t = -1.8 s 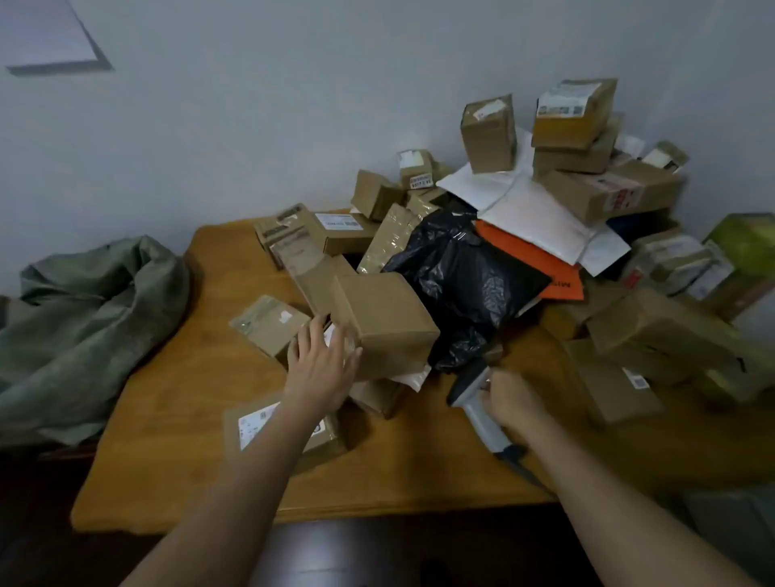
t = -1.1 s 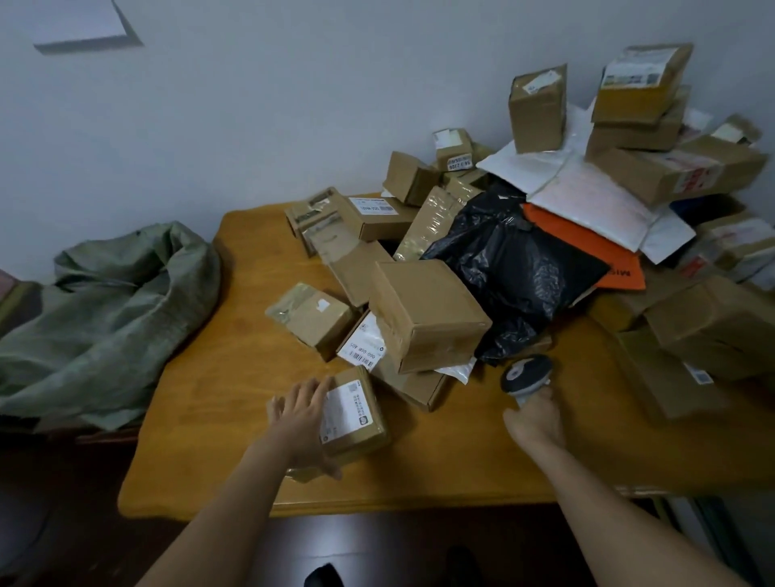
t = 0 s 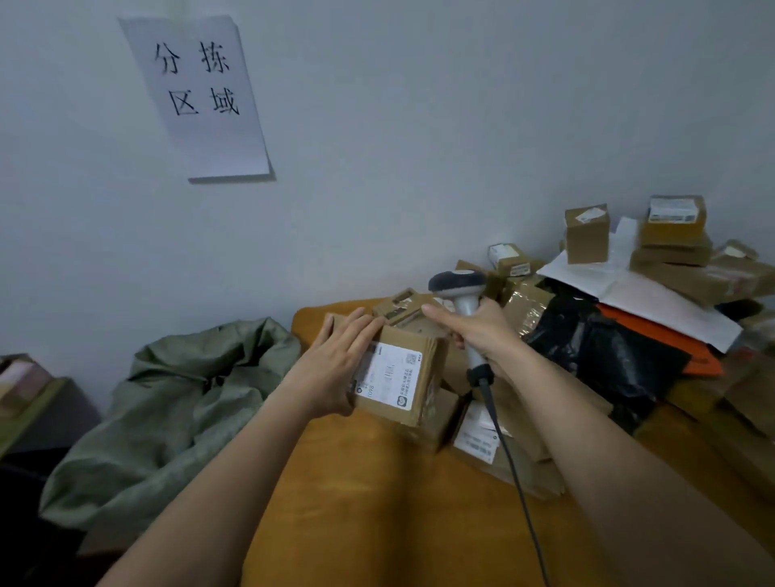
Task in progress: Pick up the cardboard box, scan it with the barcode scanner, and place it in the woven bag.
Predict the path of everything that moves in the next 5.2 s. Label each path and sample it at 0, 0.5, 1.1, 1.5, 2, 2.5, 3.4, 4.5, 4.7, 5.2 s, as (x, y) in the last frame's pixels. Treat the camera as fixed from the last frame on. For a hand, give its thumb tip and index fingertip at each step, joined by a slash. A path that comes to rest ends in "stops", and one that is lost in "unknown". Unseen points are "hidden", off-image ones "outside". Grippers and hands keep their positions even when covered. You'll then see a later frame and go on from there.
grey barcode scanner: (465, 310) (423, 304) (404, 272) (409, 246) (397, 194) (474, 183) (536, 191) (315, 201) (286, 245) (315, 283)
small cardboard box with white label: (387, 373) (354, 317) (319, 244) (302, 259) (313, 268) (351, 267) (388, 276) (276, 279) (226, 319) (191, 382)
left hand: (356, 408)/(379, 311) (319, 334)/(350, 265) (334, 282)/(333, 285) (319, 292)/(299, 290) (330, 292)/(314, 299) (367, 294)/(352, 300) (400, 299)/(379, 305) (292, 305)/(283, 308) (239, 332)/(219, 349) (231, 361)/(208, 376)
right hand: (421, 307)/(441, 311) (385, 312)/(392, 308) (366, 245)/(377, 269) (391, 221)/(397, 239) (379, 160)/(377, 197) (456, 141)/(448, 181) (527, 149)/(509, 190) (300, 167)/(301, 199) (269, 216)/(271, 246) (303, 259)/(303, 292)

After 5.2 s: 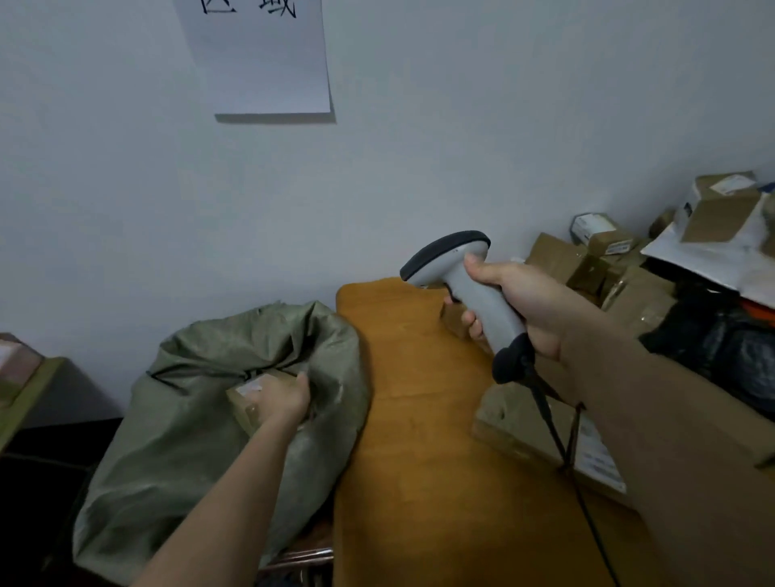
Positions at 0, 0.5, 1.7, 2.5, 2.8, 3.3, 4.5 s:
grey barcode scanner: (469, 293) (662, 315) (661, 289) (675, 286) (673, 283) (689, 274) outside
small cardboard box with white label: (257, 402) (276, 405) stops
small cardboard box with red-stamped label: (523, 426) (528, 424) (522, 295) (541, 248) (560, 238) (563, 326) (462, 310)
left hand: (301, 370)/(269, 386) (515, 442)/(509, 369) (508, 281)/(537, 285) (589, 271)/(566, 255) (626, 270)/(596, 257) (611, 347)/(565, 329) (498, 319)/(475, 329)
right hand: (453, 256)/(443, 303) (635, 287)/(622, 311) (623, 291)/(619, 294) (656, 250)/(639, 270) (637, 252)/(617, 268) (651, 293)/(640, 274) outside/(722, 233)

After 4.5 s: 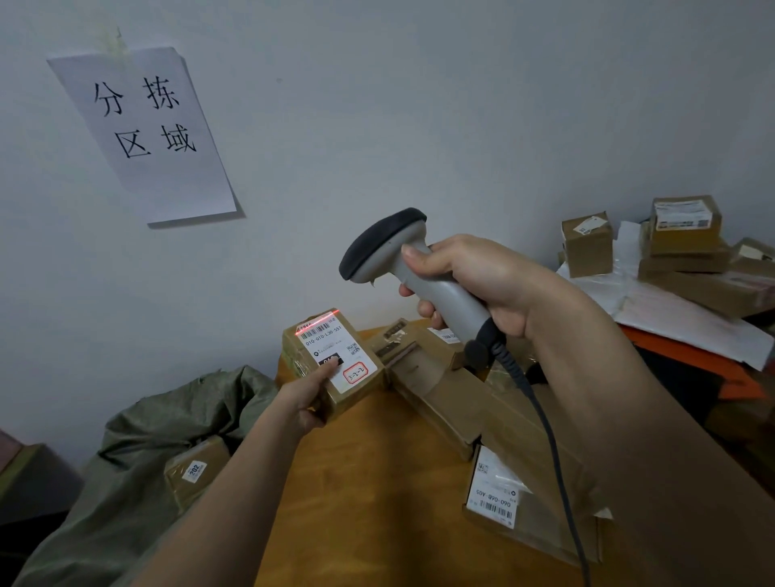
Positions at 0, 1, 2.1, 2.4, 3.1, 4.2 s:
grey barcode scanner: (418, 276) (403, 276) (319, 359) (285, 395) (284, 410) (598, 396)
small cardboard box with red-stamped label: (332, 361) (322, 364) (193, 444) (104, 512) (167, 524) (193, 516)
large cardboard box with red sticker: (539, 448) (539, 448) (539, 448) (539, 448) (539, 448) (556, 431)
left hand: (344, 365)/(339, 376) (336, 369)/(329, 378) (209, 437)/(205, 458) (116, 490)/(106, 554) (201, 510)/(202, 514) (541, 419)/(520, 443)
right hand: (395, 252)/(398, 283) (373, 252)/(384, 279) (291, 340)/(305, 363) (256, 378)/(272, 398) (262, 395)/(273, 422) (580, 364)/(585, 383)

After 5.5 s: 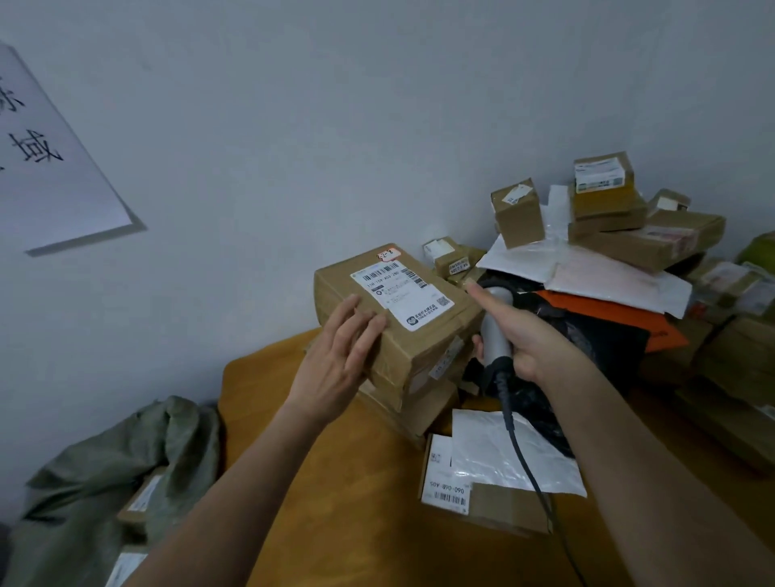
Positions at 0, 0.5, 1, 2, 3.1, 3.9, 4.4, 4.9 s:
grey barcode scanner: (495, 332) (463, 331) (452, 333) (419, 257) (271, 375) (179, 415) (257, 380) (429, 326)
large cardboard box with red sticker: (400, 320) (381, 298) (368, 299) (321, 332) (171, 484) (114, 508) (93, 508) (104, 515)
left hand: (375, 364)/(377, 312) (338, 349)/(313, 283) (343, 330)/(349, 333) (313, 357)/(295, 359) (154, 494)/(144, 526) (78, 527)/(49, 558) (130, 490)/(98, 518) (351, 397)/(326, 403)
right hand: (462, 285)/(463, 313) (423, 297)/(426, 319) (409, 303)/(422, 324) (392, 223)/(392, 263) (241, 350)/(251, 379) (156, 397)/(168, 429) (236, 358)/(242, 383) (411, 303)/(409, 336)

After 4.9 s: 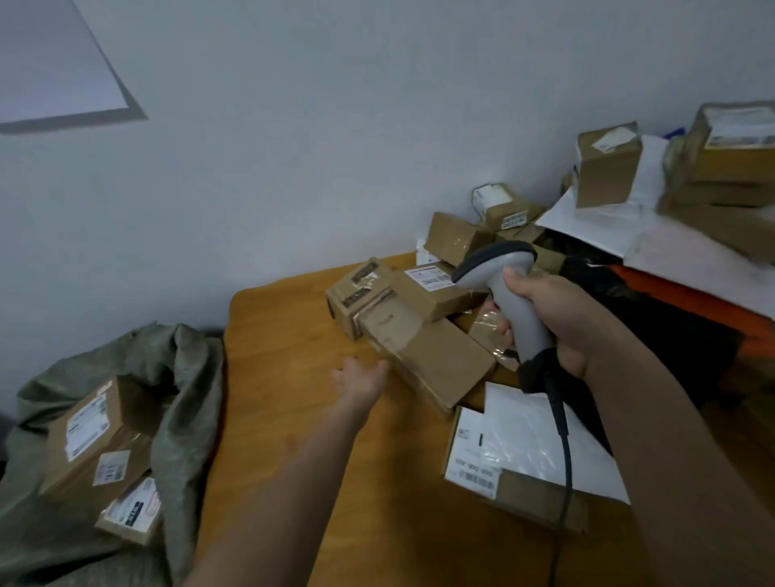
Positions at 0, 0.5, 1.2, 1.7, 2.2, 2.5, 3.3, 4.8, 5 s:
grey barcode scanner: (513, 300) (567, 308) (511, 306) (488, 306) (496, 309) (508, 299) (497, 293) (267, 380) (177, 390)
long flat cardboard box: (426, 347) (423, 346) (372, 366) (383, 342) (423, 312) (424, 313) (369, 315) (132, 382) (43, 387)
left hand: (383, 358)/(351, 359) (452, 409)/(452, 383) (414, 399)/(354, 357) (363, 336)/(392, 351) (380, 297)/(408, 324) (407, 329)/(402, 332) (373, 363)/(365, 346) (138, 449)/(188, 418) (15, 426)/(76, 428)
right hand: (497, 268)/(482, 309) (554, 278)/(538, 309) (501, 282)/(491, 305) (461, 302)/(465, 307) (445, 333)/(483, 295) (472, 292)/(492, 294) (473, 260)/(465, 285) (210, 382)/(247, 372) (127, 389)/(170, 383)

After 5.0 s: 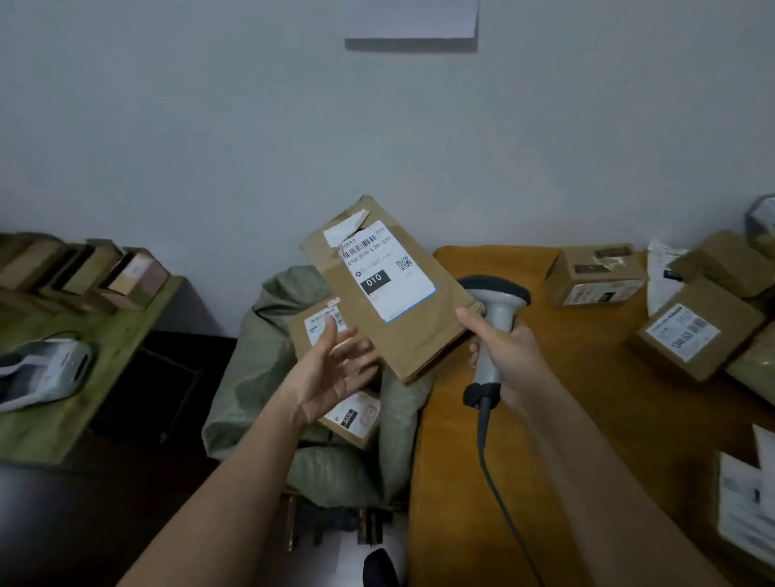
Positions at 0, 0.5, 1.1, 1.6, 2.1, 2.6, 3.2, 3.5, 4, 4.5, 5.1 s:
grey barcode scanner: (492, 327) (413, 341) (366, 342) (419, 366) (399, 377) (395, 370) (458, 318) (514, 286) (491, 307) (483, 307) (490, 233)
long flat cardboard box: (390, 288) (313, 321) (281, 370) (293, 398) stops
green woven bag: (317, 393) (329, 383) (308, 387) (315, 388) (319, 388) (323, 389) (335, 387) (358, 371) (361, 381) (351, 383) (336, 318)
left hand: (343, 315)/(365, 332) (264, 403)/(240, 426) (200, 369)/(213, 368) (266, 381)/(268, 384) (279, 381)/(286, 396) (291, 473)/(294, 468) (262, 398)/(256, 405) (240, 380)/(239, 383) (248, 339)/(278, 354) (254, 321)/(221, 359) (230, 219)/(256, 224)
right hand: (457, 312)/(470, 317) (381, 328)/(400, 328) (312, 345)/(371, 327) (398, 376)/(407, 375) (373, 395)/(391, 376) (363, 395)/(398, 365) (425, 336)/(457, 308) (482, 298)/(519, 277) (462, 320)/(489, 305) (456, 316)/(476, 309) (451, 250)/(482, 237)

